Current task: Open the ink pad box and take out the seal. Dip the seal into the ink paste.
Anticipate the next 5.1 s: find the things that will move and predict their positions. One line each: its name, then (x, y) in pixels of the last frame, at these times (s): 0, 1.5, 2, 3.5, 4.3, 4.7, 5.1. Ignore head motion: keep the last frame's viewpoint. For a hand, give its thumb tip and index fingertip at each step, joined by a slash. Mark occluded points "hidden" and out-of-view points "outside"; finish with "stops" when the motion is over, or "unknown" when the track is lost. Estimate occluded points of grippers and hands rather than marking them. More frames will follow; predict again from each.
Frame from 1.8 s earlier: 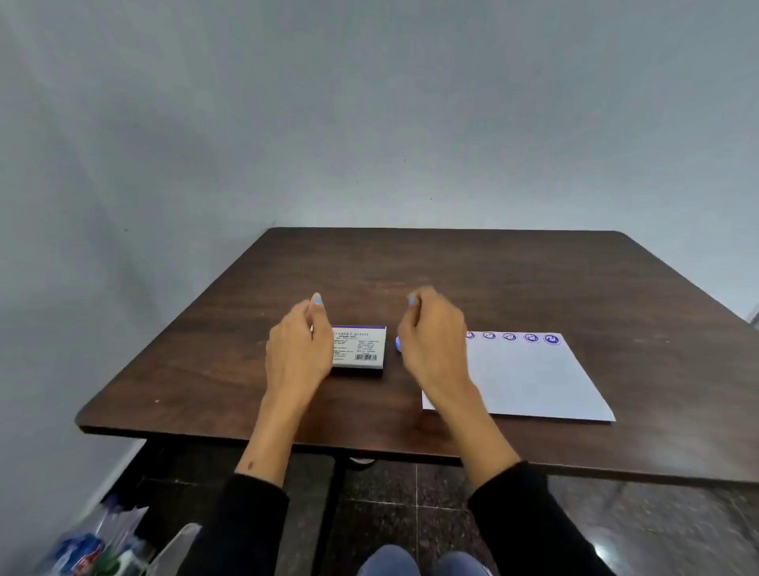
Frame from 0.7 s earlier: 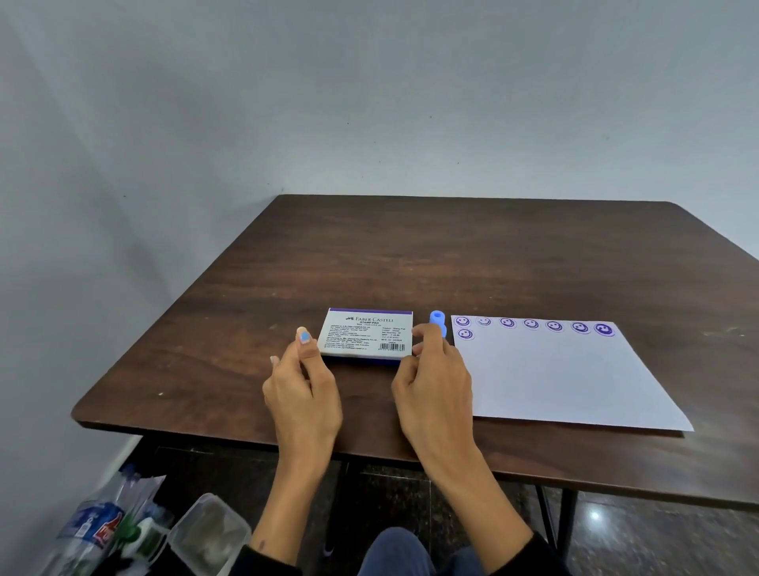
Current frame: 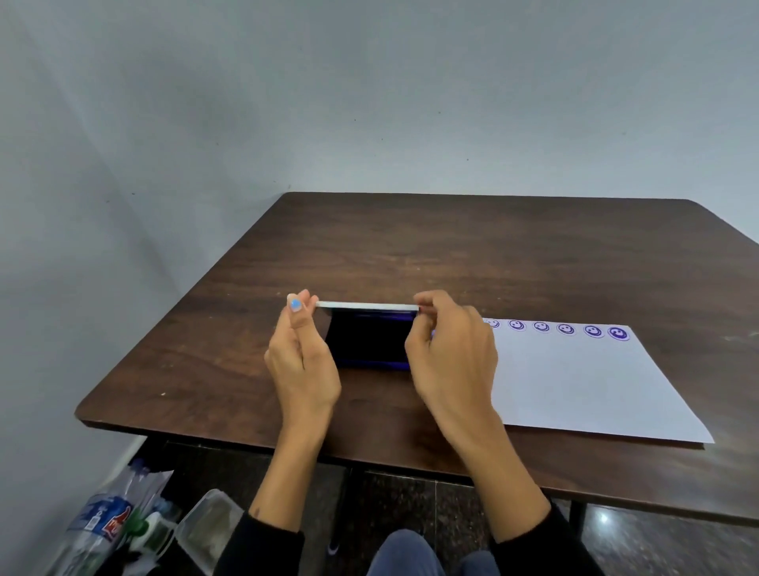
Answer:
small blue seal stamp: (444, 328) (444, 328) (446, 315) (436, 292) (461, 270) (461, 266) (447, 269)
round blue seal cap: hidden (442, 339) (437, 325) (420, 302) (440, 338) (446, 350) (446, 350)
left hand: (289, 303)/(307, 288) (339, 273)/(345, 269) (424, 328)/(412, 277) (429, 303)/(422, 287) (446, 345)/(448, 326) (397, 277)/(385, 262) (343, 291)/(346, 283)
right hand: (430, 316)/(415, 294) (439, 279)/(447, 277) (432, 306)/(440, 295) (423, 287)/(433, 278) (458, 269)/(461, 255) (465, 263)/(460, 250) (455, 263)/(446, 256)

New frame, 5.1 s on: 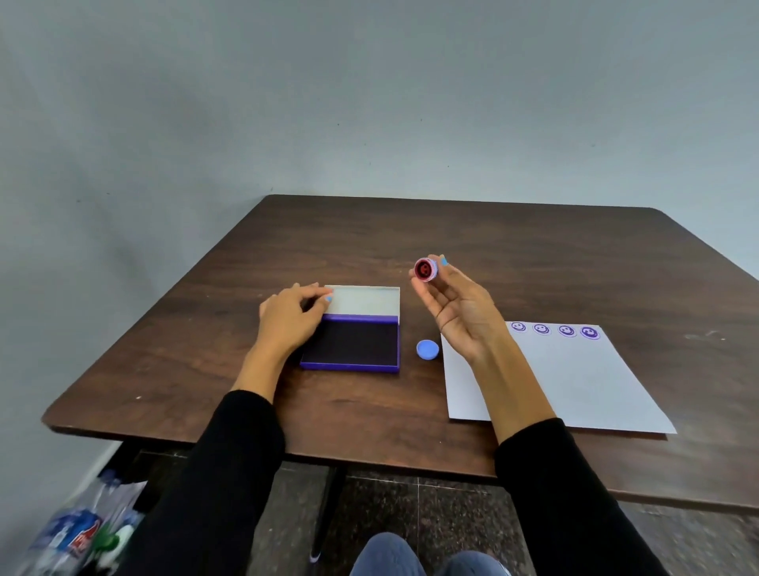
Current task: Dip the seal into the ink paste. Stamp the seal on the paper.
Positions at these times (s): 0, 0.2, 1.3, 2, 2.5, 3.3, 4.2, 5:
small blue seal stamp: (428, 268) (399, 272) (356, 325) (354, 329) (354, 329) (490, 273) (493, 318) (482, 328)
left hand: (326, 292)/(329, 284) (325, 293)/(326, 285) (323, 293)/(326, 286) (323, 293)/(324, 286) (323, 294)/(324, 286) (396, 308)/(390, 292) (479, 382)/(464, 321) (478, 378)/(461, 319)
right hand: (436, 264)/(427, 257) (408, 267)/(403, 257) (352, 325)/(351, 305) (351, 330)/(348, 311) (351, 332)/(351, 312) (487, 270)/(499, 262) (487, 309)/(498, 303) (473, 321)/(486, 315)

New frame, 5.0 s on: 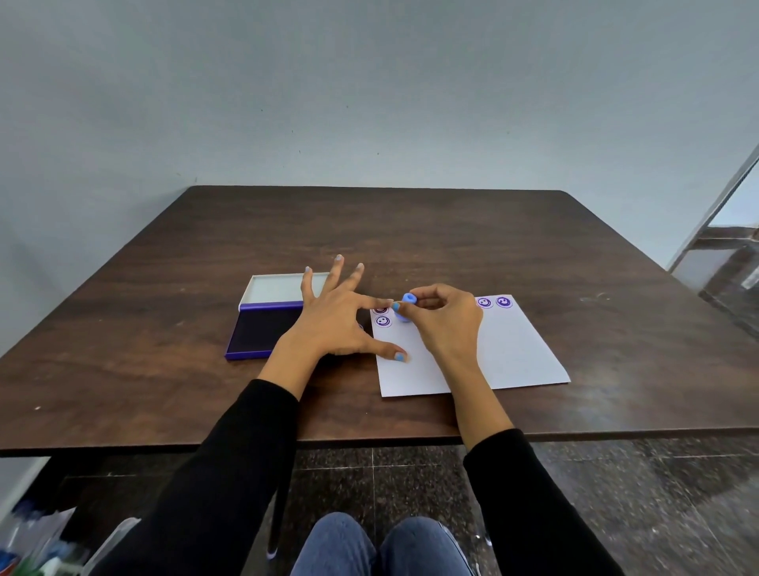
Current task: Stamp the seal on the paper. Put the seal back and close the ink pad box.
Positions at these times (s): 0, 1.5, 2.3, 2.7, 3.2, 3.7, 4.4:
small blue seal stamp: (407, 305) (405, 306) (503, 276) (533, 270) (337, 236) (321, 245) (331, 256)
round blue seal cap: (354, 331) (354, 331) (354, 331) (354, 331) (325, 264) (312, 266) (319, 266)
left hand: (403, 351)/(391, 299) (405, 352)/(394, 299) (368, 351)/(352, 320) (357, 341)/(351, 325) (335, 262)/(324, 259) (323, 263)/(314, 251) (328, 269)/(322, 257)
right hand: (397, 299)/(410, 292) (395, 303)/(406, 299) (504, 265)/(510, 272) (533, 262)/(537, 267) (331, 236)/(341, 228) (314, 242)/(324, 235) (325, 250)/(333, 245)

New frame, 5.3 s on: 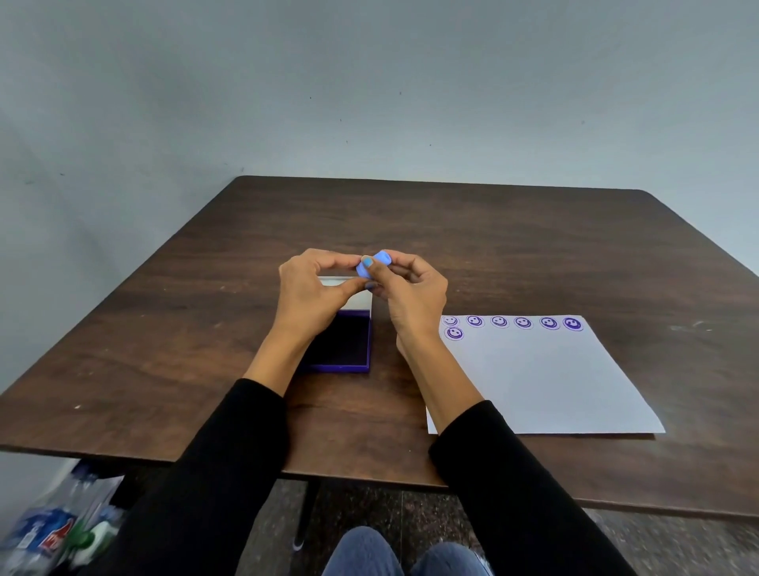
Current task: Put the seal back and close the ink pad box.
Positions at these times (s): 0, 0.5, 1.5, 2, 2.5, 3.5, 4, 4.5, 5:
purple ink pad box with white lid: (343, 331) (343, 331) (343, 331) (343, 331) (343, 331) (309, 327) (306, 324) (310, 318) (299, 347)
small blue seal stamp: (376, 262) (376, 261) (392, 320) (392, 320) (391, 319) (406, 315) stops
round blue seal cap: (363, 271) (363, 269) (391, 332) (391, 332) (389, 333) (408, 325) (408, 325) hidden hidden
white paper with purple stamp marks: (531, 372) (531, 372) (531, 372) (519, 338) stops
left hand: (371, 274)/(364, 252) (373, 273)/(364, 251) (375, 309)/(353, 279) (376, 310)/(352, 280) (374, 308)/(353, 282) (286, 244)/(280, 264) (261, 234)/(285, 272) (258, 232)/(283, 252) (250, 287)/(267, 298)
right hand: (365, 261)/(377, 252) (365, 257)/(377, 249) (428, 346)/(473, 300) (437, 326)/(485, 291) (379, 323)/(387, 293) (347, 308)/(354, 298) (354, 292)/(372, 283) (367, 295)/(379, 261) (388, 327)/(361, 311)

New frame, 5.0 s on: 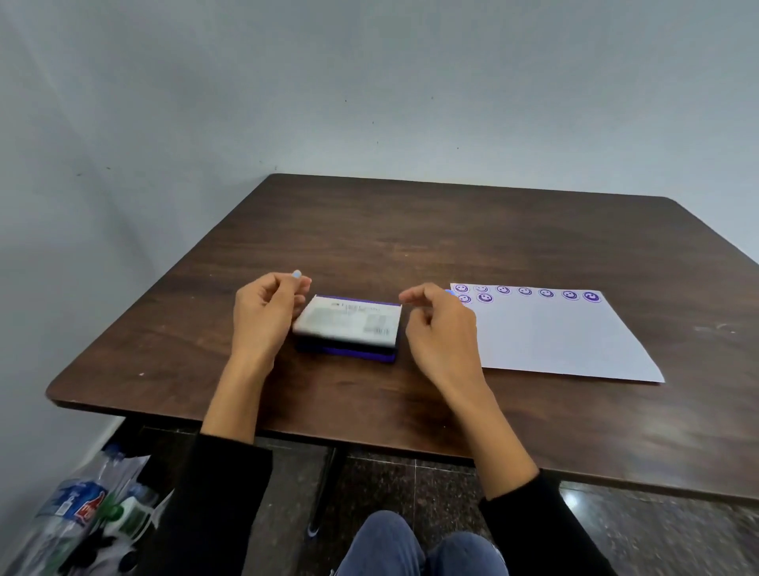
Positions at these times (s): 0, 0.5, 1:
purple ink pad box with white lid: (347, 327) (352, 322) (361, 309)
left hand: (297, 273)/(311, 283) (337, 354)/(320, 304) (334, 334)/(324, 293)
right hand: (424, 314)/(399, 299) (374, 354)/(390, 320) (437, 303)/(444, 271)

